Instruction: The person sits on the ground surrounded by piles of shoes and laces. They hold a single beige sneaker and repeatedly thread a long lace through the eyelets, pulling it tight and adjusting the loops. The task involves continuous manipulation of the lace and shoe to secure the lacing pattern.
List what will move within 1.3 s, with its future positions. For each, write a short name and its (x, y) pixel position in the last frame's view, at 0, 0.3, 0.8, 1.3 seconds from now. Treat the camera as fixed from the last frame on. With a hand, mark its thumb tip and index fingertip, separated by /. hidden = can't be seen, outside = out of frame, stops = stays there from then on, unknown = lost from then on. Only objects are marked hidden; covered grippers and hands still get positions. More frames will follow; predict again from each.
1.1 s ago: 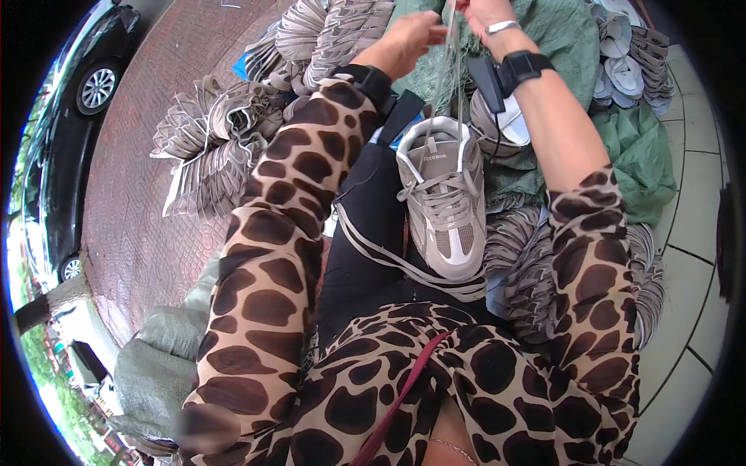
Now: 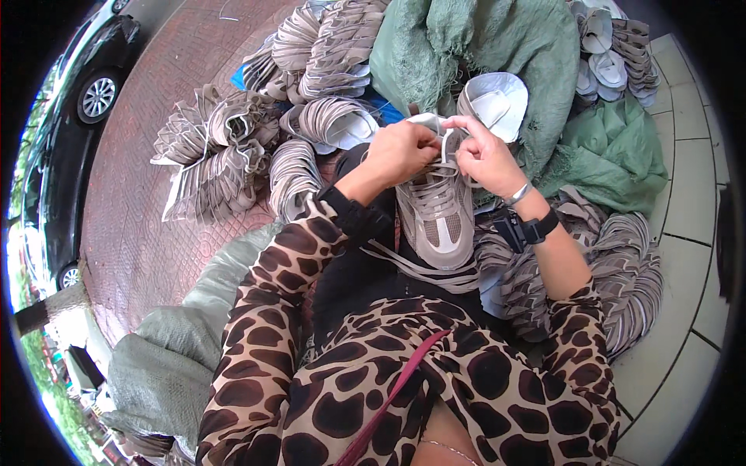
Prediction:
long beige shoelace: (438, 169) (435, 174) (402, 166) (391, 157)
left hand: (433, 152)/(429, 143) (435, 158)/(433, 151) (349, 117)/(345, 118) (258, 121)/(271, 120)
right hand: (462, 157)/(447, 125) (449, 151)/(439, 124) (468, 140)/(454, 133) (440, 152)/(435, 140)

